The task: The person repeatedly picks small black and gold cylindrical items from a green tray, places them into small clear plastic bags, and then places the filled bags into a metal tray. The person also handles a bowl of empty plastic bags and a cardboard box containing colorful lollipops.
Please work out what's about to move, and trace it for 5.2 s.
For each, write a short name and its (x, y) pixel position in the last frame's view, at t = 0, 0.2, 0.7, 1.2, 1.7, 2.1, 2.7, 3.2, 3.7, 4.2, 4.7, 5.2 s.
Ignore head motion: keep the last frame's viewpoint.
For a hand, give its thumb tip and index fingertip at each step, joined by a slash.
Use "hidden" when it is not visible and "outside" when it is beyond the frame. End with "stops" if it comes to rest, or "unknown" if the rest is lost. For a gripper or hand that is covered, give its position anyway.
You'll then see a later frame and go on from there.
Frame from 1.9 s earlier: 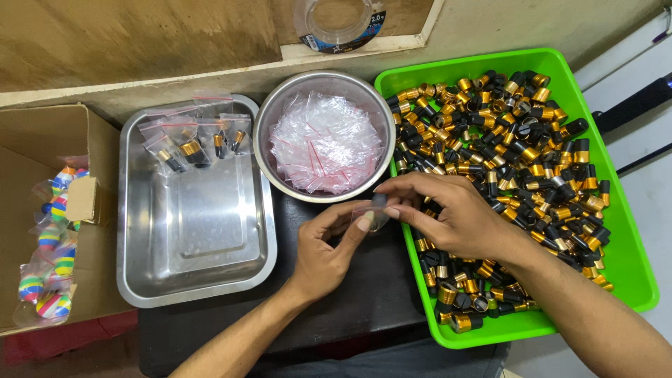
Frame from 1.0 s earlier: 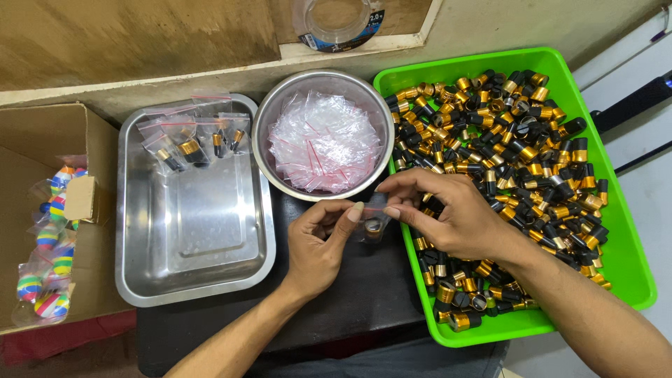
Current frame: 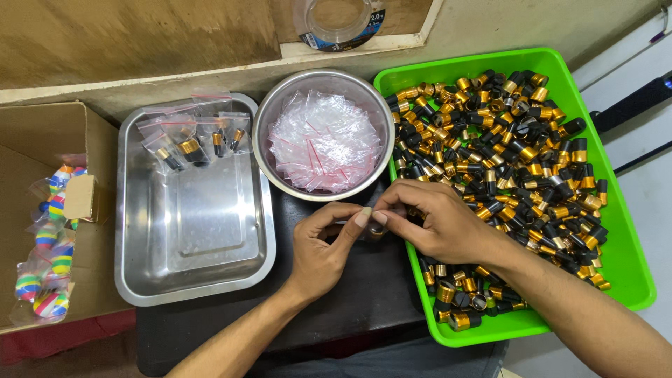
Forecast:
clear zip bag with black and gold cap: (373, 226) (373, 228) (366, 231) (368, 230) (374, 215) (379, 200) (285, 194) (169, 170) (171, 175) (165, 155) (161, 148) (164, 153)
left hand: (365, 214)/(368, 210) (365, 215)/(368, 214) (354, 210)/(358, 213) (367, 221)/(365, 204) (385, 236)/(377, 203) (389, 244)/(382, 211) (395, 267)/(389, 257) (389, 255)/(373, 260) (387, 247)/(378, 256) (382, 247)/(375, 258) stops
right hand: (377, 213)/(373, 214) (375, 217)/(372, 217) (381, 214)/(384, 218) (383, 207)/(390, 218) (386, 207)/(380, 199) (402, 185)/(393, 181) (281, 179)/(276, 172) (156, 159)/(156, 156) (156, 167)/(138, 146) (170, 186)/(168, 185) (161, 175)/(159, 170) (179, 183)/(170, 176)

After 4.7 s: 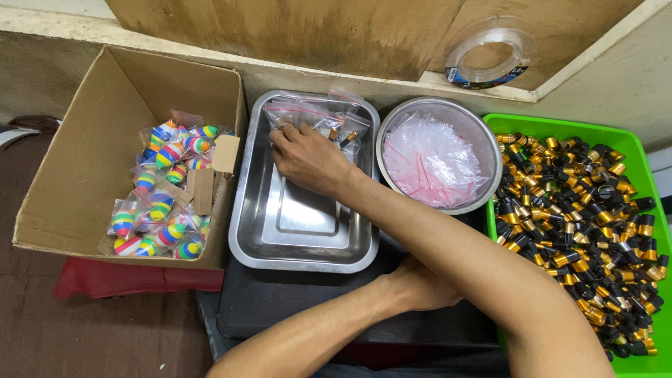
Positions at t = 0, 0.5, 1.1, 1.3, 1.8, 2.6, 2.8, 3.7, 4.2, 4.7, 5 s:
small clear zip bag: hidden hidden hidden hidden (466, 164) (493, 146) (487, 176) (494, 197) (484, 202) (490, 205) (495, 198)
left hand: (481, 266)/(463, 276) (482, 268)/(465, 280) (485, 268)/(474, 265) (483, 259)/(475, 256) (484, 245)/(489, 224) (479, 225)/(468, 195) (491, 207)/(468, 177) (490, 195)/(489, 191) (484, 200)/(482, 191) (487, 196)/(487, 207) (485, 190)/(485, 198)
right hand: (285, 151)/(282, 147) (305, 163)/(296, 155) (466, 147)/(464, 133) (466, 168)/(465, 145) (465, 171)/(462, 150) (509, 173)/(503, 160) (498, 193)/(492, 173) (510, 200)/(504, 190) (500, 202)/(494, 194) (504, 198)/(494, 214) (536, 197)/(519, 181)

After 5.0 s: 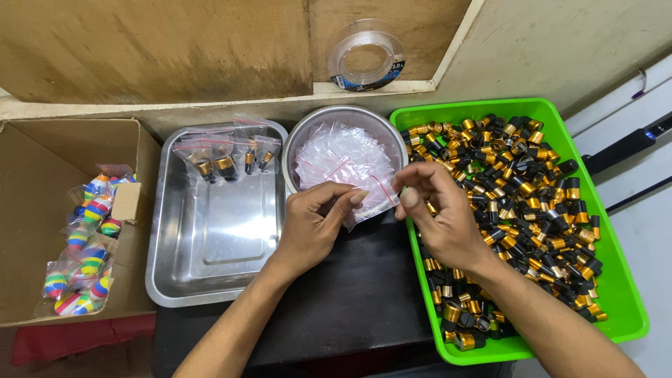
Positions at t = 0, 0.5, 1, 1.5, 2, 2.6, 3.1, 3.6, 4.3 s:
small clear zip bag: (373, 197) (364, 205) (364, 207) (361, 205) (359, 202) stops
left hand: (360, 192)/(365, 199) (370, 208)/(372, 182) (381, 219)/(379, 186) (378, 211)/(375, 184) (377, 210)/(371, 180) (378, 210)/(366, 177) (380, 211)/(361, 177) (379, 209)/(360, 170) (381, 210)/(365, 172)
right hand: (406, 189)/(396, 176) (378, 217)/(373, 209) (383, 225)/(366, 208) (375, 239)/(364, 203) (374, 245)/(364, 201) (395, 226)/(384, 187) (449, 162)/(444, 150) (450, 175)/(443, 164) (430, 209)/(425, 190)

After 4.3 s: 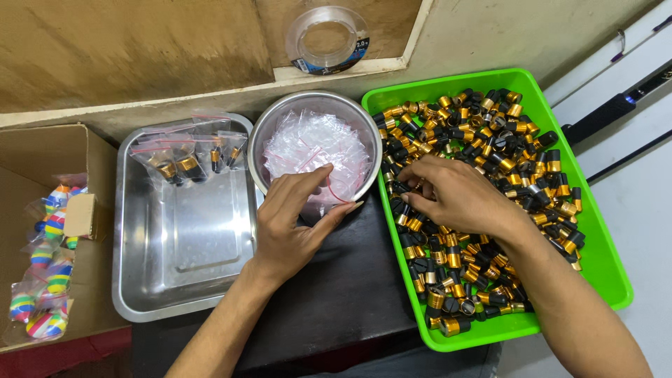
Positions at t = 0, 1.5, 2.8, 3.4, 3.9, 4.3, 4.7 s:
small clear zip bag: (329, 193) (344, 206) (348, 211) (352, 210) stops
black and gold cylindrical cap: (412, 187) (344, 207) (349, 214) (351, 212) (354, 212) stops
left hand: (353, 203)/(332, 165) (359, 216)/(351, 181) (350, 208)/(351, 200) (349, 203)/(351, 199) (344, 199)/(348, 196) stops
right hand: (407, 196)/(402, 176) (360, 216)/(359, 199) (373, 203)/(363, 196) (368, 198)/(362, 191) (370, 192)/(368, 192) (360, 202)/(356, 198) (364, 201)/(363, 200)

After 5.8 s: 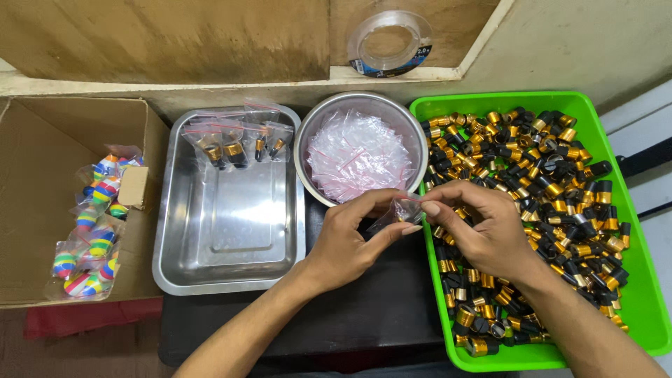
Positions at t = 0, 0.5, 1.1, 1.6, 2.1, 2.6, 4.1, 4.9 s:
small clear zip bag: (399, 213) (423, 175) (246, 154) (201, 163) (206, 163) stops
black and gold cylindrical cap: (393, 217) (419, 184) (251, 160) (206, 169) (212, 169) stops
small clear zip bag: hidden hidden hidden hidden hidden hidden (370, 155) (406, 181)
left hand: (411, 227)/(406, 191) (433, 260)/(403, 260) (414, 241)/(405, 235) (411, 233)/(414, 205) (406, 228)/(408, 206) (407, 227)/(379, 193) (379, 205)/(355, 181) (408, 184)/(409, 182)
right hand: (428, 201)/(421, 197) (447, 165)/(442, 159) (256, 143)/(250, 144) (204, 149)/(198, 153) (202, 144)/(208, 137) (295, 125)/(302, 117) (379, 161)/(382, 153) (430, 180)/(425, 166)

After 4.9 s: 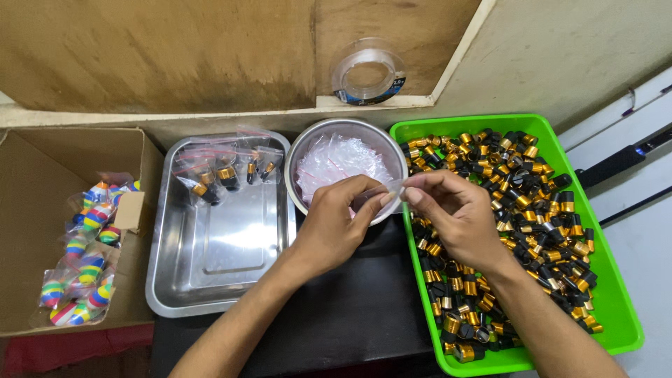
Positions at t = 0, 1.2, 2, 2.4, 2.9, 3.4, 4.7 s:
small clear zip bag: (386, 195) (375, 212) (381, 208) (384, 201) (378, 208) (371, 214) (363, 217)
left hand: (388, 197)/(389, 195) (366, 205)/(368, 213) (375, 204)/(379, 205) (374, 198)/(377, 200) (378, 217)/(377, 177) (383, 230)/(380, 179) (382, 225)/(386, 196)
right hand: (408, 194)/(403, 181) (388, 205)/(384, 209) (397, 198)/(392, 198) (399, 202)/(404, 183) (382, 227)/(379, 200) (383, 234)/(370, 204) (373, 249)/(368, 207)

